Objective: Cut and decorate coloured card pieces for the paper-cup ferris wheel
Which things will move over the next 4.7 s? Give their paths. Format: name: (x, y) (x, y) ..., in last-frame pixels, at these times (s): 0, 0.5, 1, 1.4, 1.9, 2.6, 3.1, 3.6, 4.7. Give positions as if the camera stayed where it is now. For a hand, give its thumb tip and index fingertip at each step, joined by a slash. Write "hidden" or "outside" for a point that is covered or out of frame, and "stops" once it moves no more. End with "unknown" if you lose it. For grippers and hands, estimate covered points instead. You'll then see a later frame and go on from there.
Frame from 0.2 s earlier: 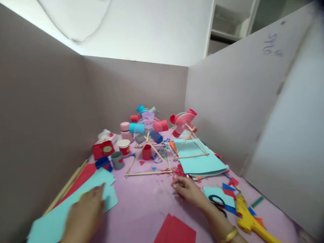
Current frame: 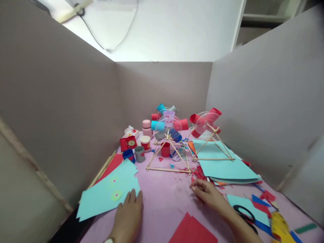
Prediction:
light-blue cards with green flower decoration: (109, 194) (117, 192) (121, 192) (121, 191) (129, 182) (117, 188) (112, 189) (134, 193) (154, 197)
left hand: (138, 204)/(141, 192) (117, 203)/(114, 184) (111, 200)/(108, 181) (111, 199)/(110, 185) (121, 184)/(120, 188) (111, 185)/(110, 185) (105, 185)/(111, 173) (130, 189)/(133, 178) (152, 193)/(157, 186)
right hand: (191, 187)/(192, 190) (189, 192)/(190, 196) (188, 193)/(190, 196) (188, 193)/(190, 197) (188, 193)/(189, 197) (188, 193)/(189, 198) (188, 191)/(190, 196) (187, 188)/(189, 193) (178, 198)/(178, 204)

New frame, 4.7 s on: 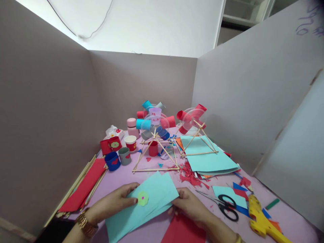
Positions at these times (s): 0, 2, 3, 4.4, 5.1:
light-blue cards with green flower decoration: (142, 204) (110, 210) stops
small red paper heart: (148, 159) hidden hidden (159, 202) (159, 201)
left hand: (139, 201)/(144, 191) (154, 162)/(151, 158) (161, 174)/(160, 172) (159, 229)/(159, 206) (158, 226)/(160, 206)
right hand: (166, 202)/(167, 208) (181, 192)/(179, 189) (182, 192)/(179, 189) (165, 209)/(157, 200) (168, 196)/(157, 189)

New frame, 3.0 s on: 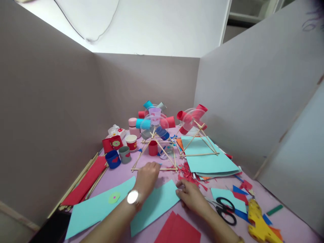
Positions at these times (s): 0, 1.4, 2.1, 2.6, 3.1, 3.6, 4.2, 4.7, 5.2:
plain light-blue card strip: (157, 205) (156, 204) (156, 204) (156, 204) (156, 202) (156, 206) (166, 201) (169, 202) (159, 194)
red card pieces: (177, 230) (177, 230) (177, 230) (177, 230) (177, 230) (177, 230) (177, 230) (167, 227) outside
small red paper heart: hidden (154, 201) (154, 201) (154, 201) (156, 203) (165, 202) (168, 199) (168, 200) (156, 193)
left hand: (158, 174)/(158, 172) (154, 228)/(156, 205) (153, 225)/(156, 205) (152, 225)/(156, 205) (141, 219)/(159, 204) (147, 220)/(145, 206) (158, 214)/(169, 204) (158, 213)/(169, 203) (145, 206)/(155, 195)
right hand: (179, 192)/(176, 190) (160, 209)/(154, 199) (165, 196)/(154, 188) (172, 202)/(158, 195) (164, 211)/(158, 201) (178, 212)/(165, 201) (171, 220)/(169, 201) outside outside/(162, 238)

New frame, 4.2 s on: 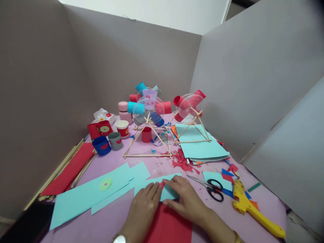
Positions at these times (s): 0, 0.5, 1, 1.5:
plain light-blue card strip: (161, 187) (165, 188) (155, 181) (93, 173)
red card pieces: (170, 225) (165, 209) (153, 236) (151, 206)
small red paper heart: (162, 184) (162, 185) (151, 180) hidden
left hand: (151, 198)/(162, 189) (152, 197)/(163, 188) (139, 193)/(150, 181) (98, 184)/(101, 175)
right hand: (165, 203)/(163, 186) outside/(149, 239) outside/(156, 219) (156, 193)/(159, 191)

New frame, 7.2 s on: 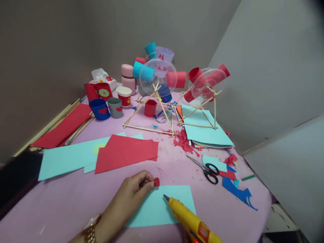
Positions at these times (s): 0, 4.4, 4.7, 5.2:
small red paper heart: (156, 182) (163, 193) (161, 189) (161, 190)
yellow hot glue gun: (193, 223) (227, 215) (237, 203) (238, 200)
left hand: (155, 182)/(153, 189) (162, 188)/(164, 197) (159, 188)/(160, 191) (161, 185)/(162, 192)
right hand: (168, 206)/(160, 205) (222, 214)/(224, 208) (238, 209)/(237, 200) (240, 207)/(240, 195)

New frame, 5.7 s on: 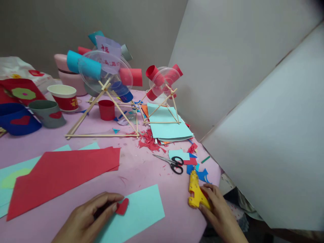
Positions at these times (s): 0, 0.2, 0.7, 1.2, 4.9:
small red paper heart: (123, 207) (122, 208) (125, 224) (125, 216) (125, 209)
left hand: (118, 206)/(123, 204) (120, 205)/(124, 207) (122, 215)/(127, 216) (117, 209)/(124, 205) (112, 235)/(122, 215)
right hand: (202, 204)/(198, 191) (206, 208)/(203, 189) (132, 218)/(129, 217) (133, 211)/(131, 219) (135, 222)/(128, 210)

